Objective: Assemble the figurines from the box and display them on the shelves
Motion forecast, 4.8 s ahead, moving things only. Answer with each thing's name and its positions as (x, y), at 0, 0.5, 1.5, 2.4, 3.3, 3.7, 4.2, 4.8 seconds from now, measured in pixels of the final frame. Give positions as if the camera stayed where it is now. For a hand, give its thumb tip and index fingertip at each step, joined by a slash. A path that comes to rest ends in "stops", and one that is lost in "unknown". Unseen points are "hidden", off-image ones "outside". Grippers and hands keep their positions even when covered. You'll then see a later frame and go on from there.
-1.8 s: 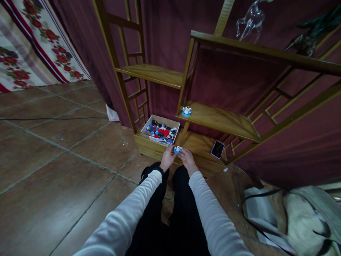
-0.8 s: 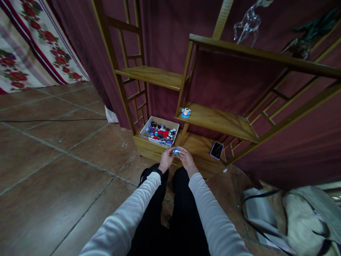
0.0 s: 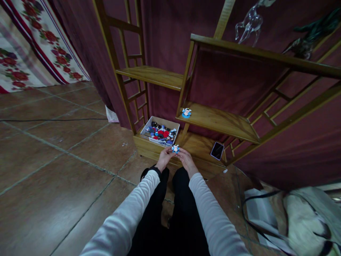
left hand: (176, 154)/(174, 148) (176, 151)/(174, 149) (173, 148)/(173, 150) (172, 150)/(171, 150) (172, 148)/(174, 149) (170, 148)/(174, 150) (169, 147)/(174, 151) (177, 154)/(176, 149)

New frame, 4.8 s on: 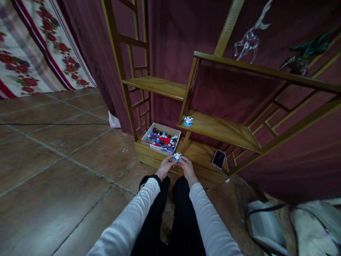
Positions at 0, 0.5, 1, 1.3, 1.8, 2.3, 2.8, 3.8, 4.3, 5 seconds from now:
small cartoon figurine on a blue base: (177, 157) (178, 159) (181, 159) (181, 159) (183, 159) (183, 161) (180, 160) stops

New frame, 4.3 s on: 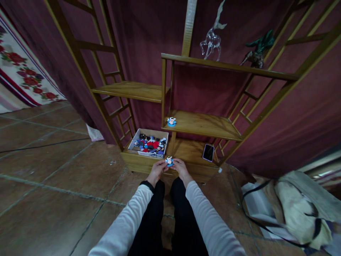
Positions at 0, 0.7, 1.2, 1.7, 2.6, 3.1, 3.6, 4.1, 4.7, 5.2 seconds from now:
left hand: (169, 163)/(168, 163) (168, 163)/(167, 162) (168, 162)/(167, 162) (166, 161)/(165, 162) (165, 161)/(164, 162) (167, 162)/(166, 160) (171, 164)/(169, 160) (173, 167)/(172, 161) (171, 167)/(174, 161) (170, 166)/(174, 159)

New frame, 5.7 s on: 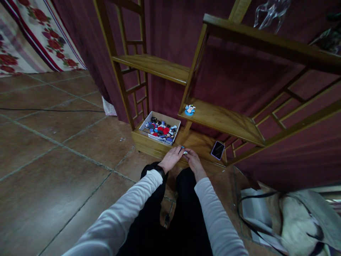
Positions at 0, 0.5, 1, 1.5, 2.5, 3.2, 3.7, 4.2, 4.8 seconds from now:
small cartoon figurine on a blue base: (184, 151) (183, 152) (180, 151) (180, 153) (183, 151) (197, 142) (200, 133) (205, 129) (200, 127)
left hand: (179, 155)/(185, 150) (179, 155)/(185, 150) (181, 154)/(180, 152) (181, 154)/(180, 153) (183, 153)/(182, 150) (196, 146)/(193, 139) (199, 139)/(198, 133) (206, 134)/(199, 125) (198, 132)/(197, 126)
right hand: (186, 155)/(187, 151) (185, 155)/(186, 152) (184, 152)/(183, 151) (184, 153)/(184, 154) (187, 151)/(186, 152) (201, 144)/(197, 142) (202, 136)/(202, 130) (206, 134)/(207, 127) (202, 129)/(201, 123)

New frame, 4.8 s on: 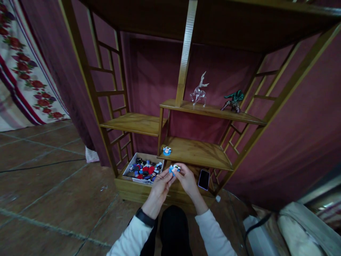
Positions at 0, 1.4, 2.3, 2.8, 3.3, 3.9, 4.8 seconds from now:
small cartoon figurine on a blue base: (174, 169) (170, 143) stops
left hand: (173, 174)/(172, 169) (153, 188)/(152, 185) (150, 193)/(150, 189) (150, 193)/(150, 190) (149, 195)/(149, 191) (134, 183)/(134, 179) (125, 167)/(123, 165)
right hand: (175, 172)/(174, 166) (167, 142)/(169, 142) (167, 142)/(169, 142) (167, 143)/(169, 142) (168, 141)/(168, 140) (160, 180)/(157, 181) (141, 171)/(141, 169)

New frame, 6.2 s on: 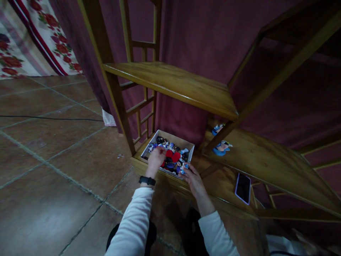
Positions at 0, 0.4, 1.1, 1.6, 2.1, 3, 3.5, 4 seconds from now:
left hand: (165, 152)/(166, 152) (177, 162)/(179, 154) (167, 153)/(170, 149) (180, 159)/(181, 160) (180, 156)/(179, 154) (175, 168)/(175, 165) (177, 168)/(177, 166) (176, 169)/(175, 169)

